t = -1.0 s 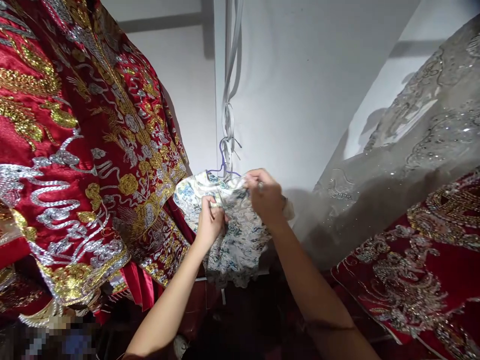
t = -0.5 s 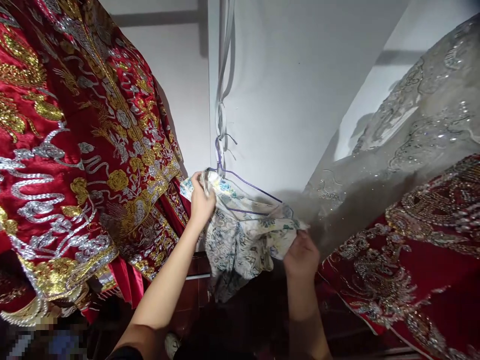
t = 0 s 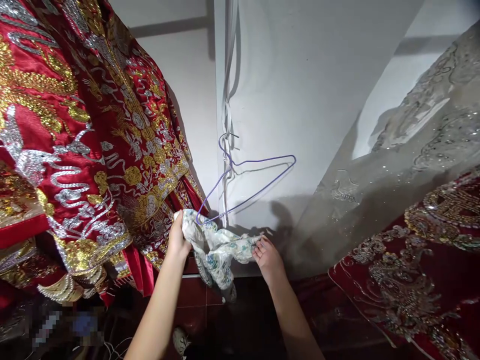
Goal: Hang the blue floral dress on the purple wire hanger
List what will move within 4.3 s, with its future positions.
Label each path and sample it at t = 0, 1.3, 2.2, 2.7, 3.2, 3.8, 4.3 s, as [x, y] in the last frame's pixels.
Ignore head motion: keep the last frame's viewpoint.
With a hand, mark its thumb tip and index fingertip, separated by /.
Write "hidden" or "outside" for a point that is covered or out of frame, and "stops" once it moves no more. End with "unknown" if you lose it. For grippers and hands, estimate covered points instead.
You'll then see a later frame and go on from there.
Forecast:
blue floral dress: [219, 250] [220, 251] [235, 230] [241, 231] [227, 222] [227, 282] [243, 256]
purple wire hanger: [244, 184] [244, 184] [232, 178] [232, 175] [212, 170] [231, 223] [246, 186]
left hand: [186, 211]/[191, 215] [190, 254]/[185, 255] [192, 187]/[194, 185] [196, 180]/[192, 186] [198, 168]/[196, 174] [244, 212]/[252, 219] [185, 192]/[205, 196]
right hand: [261, 238]/[262, 239] [246, 207]/[244, 209] [291, 191]/[289, 189] unknown

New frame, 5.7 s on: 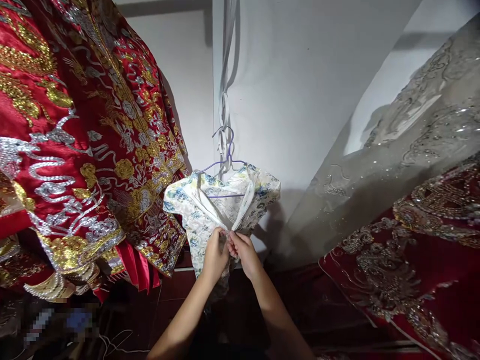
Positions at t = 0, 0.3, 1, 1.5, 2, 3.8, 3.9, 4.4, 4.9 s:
blue floral dress: [221, 220] [226, 214] [220, 204] [217, 211] [230, 223] [240, 274] [235, 278] [225, 252] [214, 226]
left hand: [228, 244]/[229, 235] [236, 236]/[238, 229] [217, 227]/[217, 221] [224, 237]/[224, 232] [227, 246]/[227, 251] [239, 238]/[240, 238] [235, 237]/[236, 235] [203, 257]/[199, 262] [194, 188]/[199, 183]
right hand: [231, 231]/[229, 242] [238, 231]/[233, 239] [223, 209]/[224, 213] [227, 234]/[227, 241] [235, 219]/[231, 224] unknown

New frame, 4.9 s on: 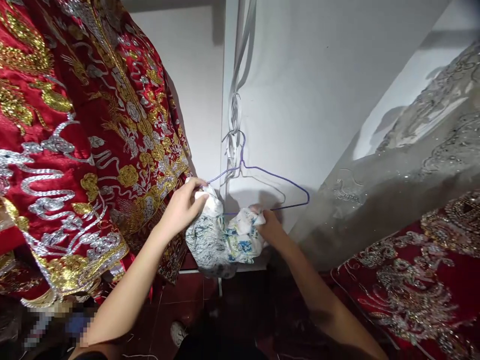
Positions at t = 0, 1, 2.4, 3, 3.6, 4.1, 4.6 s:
blue floral dress: [223, 238] [249, 242] [226, 258] [244, 246] [230, 220] [238, 232] [240, 240]
purple wire hanger: [251, 188] [244, 176] [215, 215] [238, 182] stops
left hand: [202, 197]/[208, 191] [196, 180]/[198, 173] [193, 204]/[193, 195] [234, 242]/[236, 246] [243, 251]/[229, 247] [237, 179]/[212, 178] [238, 198]/[219, 191]

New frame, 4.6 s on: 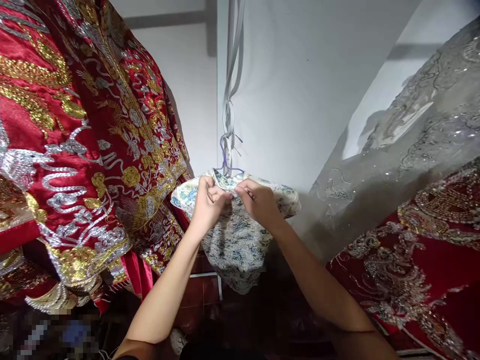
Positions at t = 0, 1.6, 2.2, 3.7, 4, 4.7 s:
blue floral dress: [235, 230] [197, 291] [243, 269] [239, 239] [252, 235] [232, 228]
purple wire hanger: [228, 172] [228, 172] [228, 172] [248, 183] [241, 175] [228, 172]
left hand: [233, 192]/[216, 186] [238, 269]/[237, 275] unknown
right hand: [235, 186]/[236, 194] [217, 244]/[217, 260] [237, 227]/[231, 225] [277, 207]/[282, 186] [302, 172]/[302, 179] [298, 186]/[281, 193]

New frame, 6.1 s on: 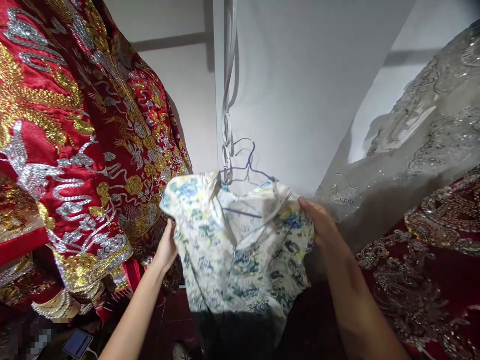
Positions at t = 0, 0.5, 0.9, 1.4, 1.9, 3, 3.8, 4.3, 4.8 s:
blue floral dress: [236, 255] [226, 230] [216, 227] [229, 233] [237, 226] [227, 226] [252, 290] [245, 270] [232, 247]
purple wire hanger: [246, 186] [236, 185] stops
left hand: [175, 218]/[193, 220] [195, 248]/[196, 243] [201, 253]/[197, 249] [221, 268]/[215, 251] [236, 259]/[234, 265] [176, 220]/[176, 225] [247, 254]/[250, 252] [232, 305]/[238, 291] [189, 219]/[194, 214]
right hand: [296, 200]/[288, 202] [295, 223]/[303, 221] [226, 242]/[226, 251] [231, 256]/[229, 268] [243, 221]/[240, 231] [231, 245]/[229, 255] [249, 265]/[244, 266] [243, 209]/[240, 205] [266, 208]/[263, 214]

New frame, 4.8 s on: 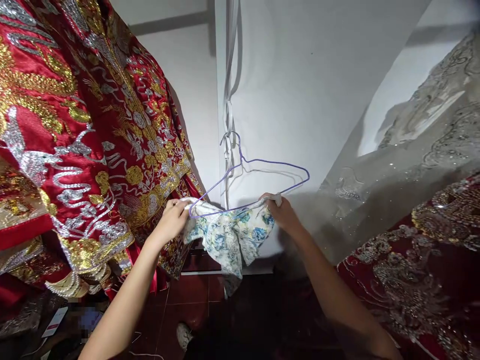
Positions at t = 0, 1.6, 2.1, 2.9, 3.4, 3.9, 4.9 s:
blue floral dress: [231, 238] [234, 237] [241, 237] [235, 236] [177, 286] [224, 242] [230, 216]
purple wire hanger: [247, 184] [229, 177] [233, 171] [242, 167] [210, 232] [213, 186] [228, 182]
left hand: [189, 210]/[194, 206] [188, 177]/[187, 172] [188, 188]/[191, 191] [201, 194]/[210, 187] [210, 243]/[217, 246] [182, 206]/[183, 197] [230, 242]/[230, 236]

